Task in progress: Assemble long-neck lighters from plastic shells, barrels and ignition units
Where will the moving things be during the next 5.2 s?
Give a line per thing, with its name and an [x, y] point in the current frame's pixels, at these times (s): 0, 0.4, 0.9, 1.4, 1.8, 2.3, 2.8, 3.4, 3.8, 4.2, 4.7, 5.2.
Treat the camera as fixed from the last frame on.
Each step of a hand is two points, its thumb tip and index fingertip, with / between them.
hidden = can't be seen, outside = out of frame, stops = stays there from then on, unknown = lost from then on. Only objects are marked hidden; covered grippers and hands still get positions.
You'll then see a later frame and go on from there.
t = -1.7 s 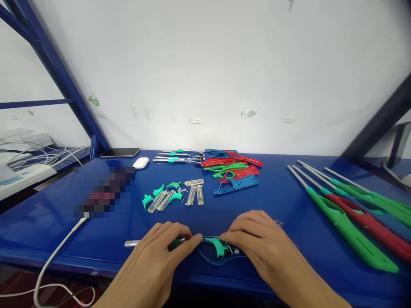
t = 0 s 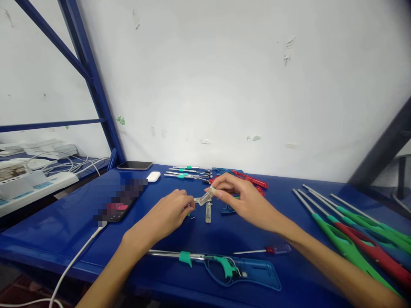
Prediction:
clear plastic gas tank: [206, 198] [222, 195] [223, 190] [225, 196] [224, 197] [223, 198] [222, 198] [226, 199] [236, 190] [230, 198] [229, 196] [237, 194]
left hand: [194, 215]/[192, 208] [189, 211]/[187, 204] [189, 212]/[186, 206] [185, 207]/[182, 202] [191, 211]/[189, 204] [188, 211]/[186, 202] [189, 212]/[186, 204] [196, 196]/[194, 200] stops
right hand: [213, 191]/[211, 192] [222, 179]/[216, 186] [219, 180]/[212, 192] [218, 182]/[212, 194] [216, 185]/[213, 196] [214, 189]/[211, 197] [211, 192]/[210, 198] [207, 197]/[210, 207] [224, 194]/[225, 190] [224, 202]/[224, 194] [226, 202]/[226, 194] [232, 200]/[231, 193]

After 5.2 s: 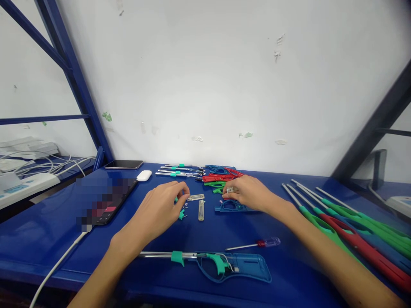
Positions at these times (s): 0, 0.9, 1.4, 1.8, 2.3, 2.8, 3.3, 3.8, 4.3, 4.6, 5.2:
blue lighter body with metal barrel and green trigger: [205, 259] [205, 259] [205, 259] [205, 259] [205, 259] [205, 259] [205, 259] [205, 259] [205, 259] [205, 259] [217, 262]
clear plastic gas tank: [230, 191] [226, 191] [218, 196] [214, 193] [210, 195] [211, 194] [211, 194] [210, 200] [211, 204] [211, 203] [246, 257]
tiny white valve lever: hidden [213, 198] [204, 201] [195, 193] [202, 193] [203, 193] [204, 193] [204, 199] [208, 204] [206, 202] [242, 262]
left hand: [186, 194]/[185, 201] [197, 200]/[198, 205] [203, 201]/[199, 213] [194, 189]/[194, 202] [202, 191]/[198, 207] [203, 190]/[198, 206] [203, 190]/[199, 206] [202, 191]/[199, 211] [206, 199]/[206, 218] [204, 197]/[201, 215] [212, 256]/[226, 252]
right hand: [224, 197]/[224, 190] [212, 198]/[214, 198] [202, 201]/[205, 211] [212, 184]/[197, 195] [203, 198]/[197, 197] [203, 198]/[197, 195] [203, 198]/[197, 194] [202, 200]/[196, 197] [206, 203]/[197, 200] [205, 201]/[198, 202] [241, 252]/[231, 253]

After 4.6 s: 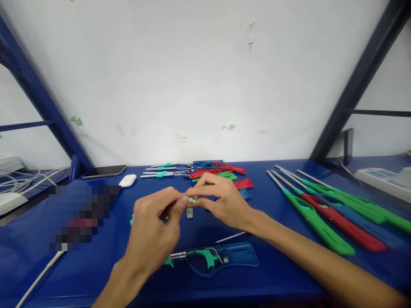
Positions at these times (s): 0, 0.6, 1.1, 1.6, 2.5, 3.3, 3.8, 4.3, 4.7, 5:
blue lighter body with metal barrel and green trigger: [196, 257] [208, 258] [206, 258] [208, 260] [205, 262] stops
clear plastic gas tank: [195, 200] [235, 247] [229, 265] [233, 254] [230, 242] [230, 242] [230, 243] stops
tiny white valve lever: [190, 200] [232, 253] [228, 268] [230, 258] [222, 243] stops
left hand: [187, 196]/[186, 214] [201, 253]/[215, 246] [203, 256]/[214, 254] [208, 241]/[218, 249] [208, 243]/[221, 244] [203, 246]/[220, 246] [204, 247]/[219, 251] [204, 251]/[220, 248] [207, 248]/[219, 249] [207, 249]/[220, 253]
right hand: [189, 199]/[182, 201] [230, 244]/[221, 246] [223, 244]/[225, 254] [225, 241]/[223, 246] [230, 246]/[218, 238] [232, 246]/[219, 237] [231, 247]/[218, 239] [230, 250]/[216, 238] [231, 248]/[222, 239] [230, 250]/[224, 244]

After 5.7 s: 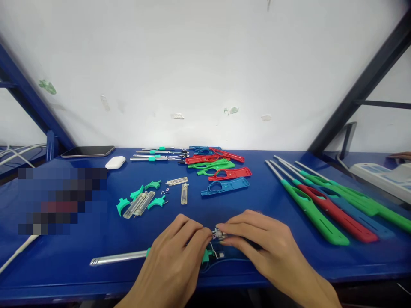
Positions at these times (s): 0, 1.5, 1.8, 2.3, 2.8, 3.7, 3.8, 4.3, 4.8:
clear plastic gas tank: [225, 235] [233, 244] [232, 246] [232, 246] [235, 246] stops
left hand: [201, 237]/[213, 239] [207, 257]/[217, 243] [208, 260]/[216, 255] [202, 263]/[212, 255] [203, 262]/[213, 255] [205, 254]/[212, 243] [205, 254]/[211, 244] [205, 253]/[212, 244] [206, 253]/[212, 241]
right hand: [225, 237]/[219, 234] [232, 246]/[226, 247] [233, 250]/[221, 247] [236, 252]/[222, 247] [236, 251]/[228, 252] [235, 250]/[226, 250] [234, 249]/[227, 249] [237, 240]/[226, 237] [239, 195]/[233, 198]

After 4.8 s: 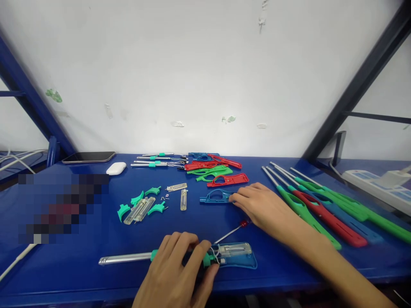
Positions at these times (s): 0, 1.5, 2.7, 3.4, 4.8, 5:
blue lighter body with metal barrel and green trigger: [200, 256] [193, 261] [192, 262] [194, 259] [194, 260] [196, 255]
blue plastic cover shell: [224, 198] [222, 256] [219, 259] [221, 259] [224, 261] [225, 255]
left hand: [205, 259]/[210, 246] [175, 247]/[189, 241] [165, 254]/[186, 253] [169, 262]/[188, 248] [158, 271]/[186, 254] [174, 266]/[192, 241]
right hand: [236, 201]/[230, 204] [226, 269]/[216, 240] [221, 268]/[213, 248] [222, 264]/[216, 242] [228, 273]/[222, 247] [228, 259]/[224, 250]

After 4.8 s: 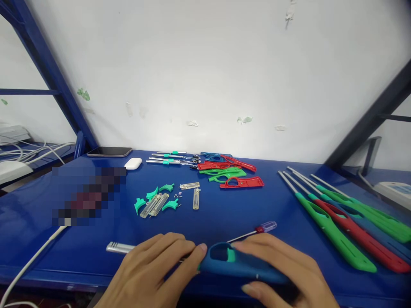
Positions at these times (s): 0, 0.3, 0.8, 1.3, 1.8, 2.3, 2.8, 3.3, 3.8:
blue lighter body with metal barrel and green trigger: [209, 259] [210, 254] [213, 262] [207, 254] [197, 255] stops
blue plastic cover shell: [241, 264] [241, 258] [239, 265] [232, 259] [221, 261] stops
small screwdriver with red and clear handle: [254, 232] [254, 232] [254, 232] [254, 232] [257, 231] [263, 231] stops
left hand: [173, 265]/[201, 252] [189, 262]/[207, 239] [206, 259]/[219, 256] [197, 252]/[212, 236] [167, 191]/[174, 195] [174, 199]/[172, 193] [173, 198]/[170, 191] [177, 200]/[175, 193] [178, 196]/[172, 195]
right hand: [245, 277]/[238, 249] [243, 263]/[239, 252] [240, 273]/[231, 258] [249, 250]/[238, 242] [269, 237]/[256, 226] [281, 239]/[260, 231] stops

